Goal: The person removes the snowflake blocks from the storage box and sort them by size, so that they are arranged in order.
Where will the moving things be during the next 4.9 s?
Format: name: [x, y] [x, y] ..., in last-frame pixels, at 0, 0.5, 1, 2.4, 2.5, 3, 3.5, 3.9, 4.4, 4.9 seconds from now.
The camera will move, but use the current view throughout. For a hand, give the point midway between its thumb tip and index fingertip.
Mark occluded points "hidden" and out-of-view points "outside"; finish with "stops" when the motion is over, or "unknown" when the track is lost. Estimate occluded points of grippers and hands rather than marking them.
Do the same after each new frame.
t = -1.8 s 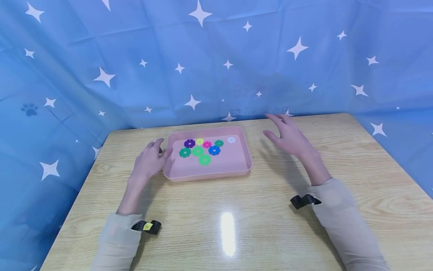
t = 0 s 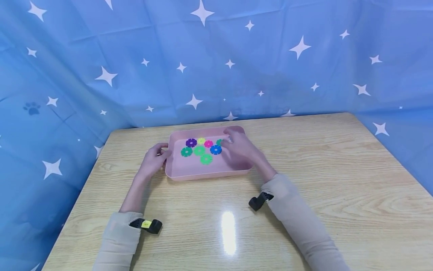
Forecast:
small white snowflake block: [230, 141] [226, 143] [224, 146] [247, 129] [249, 129] [253, 139] [253, 143] stops
right hand: [227, 136] [229, 140] [228, 147] [254, 128] [257, 128] [262, 137] [261, 143] [261, 144] [262, 137] [257, 127]

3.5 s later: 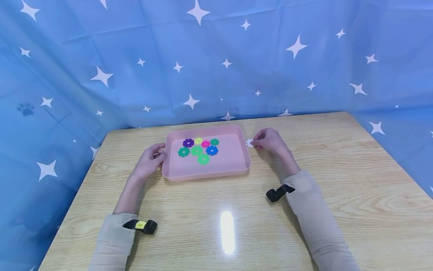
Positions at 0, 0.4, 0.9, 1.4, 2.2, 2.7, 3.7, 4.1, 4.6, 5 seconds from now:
small green snowflake block: [214, 142] [214, 142] [214, 142] [214, 142] [214, 142] [214, 142] [217, 143] [226, 135] [240, 130] [252, 133]
right hand: [259, 143] [258, 144] [260, 137] [254, 127] [229, 135] [220, 140] [221, 141] [231, 133] [245, 128] [259, 131]

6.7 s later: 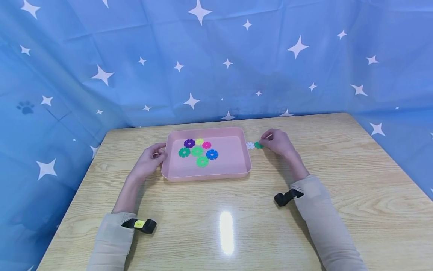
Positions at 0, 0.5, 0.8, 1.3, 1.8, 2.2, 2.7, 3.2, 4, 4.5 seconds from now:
small pink snowflake block: [206, 145] [206, 145] [206, 145] [206, 145] [206, 145] [206, 145] [207, 145] [209, 140] [234, 130] [253, 131]
right hand: [267, 140] [260, 131] [248, 130] [228, 133] [214, 140] [210, 143] [211, 144] [215, 137] [241, 128] [259, 130]

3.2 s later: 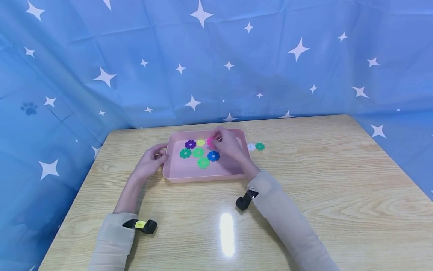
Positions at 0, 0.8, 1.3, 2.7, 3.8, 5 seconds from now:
small pink snowflake block: [210, 142] [235, 132] [254, 133] [269, 146] hidden [268, 146]
right hand: [217, 139] [242, 130] [261, 131] [276, 143] [256, 132] [210, 141]

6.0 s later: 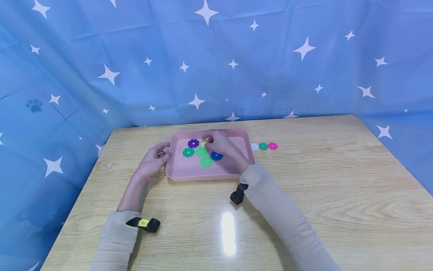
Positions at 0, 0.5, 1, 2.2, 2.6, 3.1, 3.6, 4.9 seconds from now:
small yellow snowflake block: [204, 144] [206, 145] [210, 141] [242, 132] [259, 131] [276, 137] [283, 143] [282, 146]
right hand: [208, 142] [210, 145] [214, 140] [247, 130] [265, 130] [282, 135] [289, 142] [290, 140]

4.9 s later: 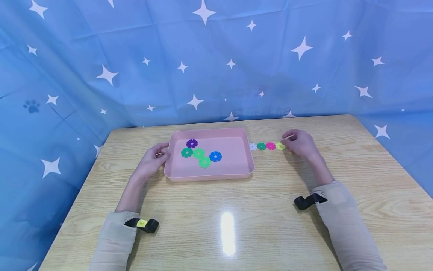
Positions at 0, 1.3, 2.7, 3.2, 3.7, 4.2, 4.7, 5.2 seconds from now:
large blue snowflake block: [215, 157] [215, 157] [215, 156] [219, 153] [231, 144] [247, 140] [270, 138] [291, 143]
right hand: [288, 140] [245, 138] [220, 157] [224, 151] [236, 143] [252, 138] [276, 136] [299, 141]

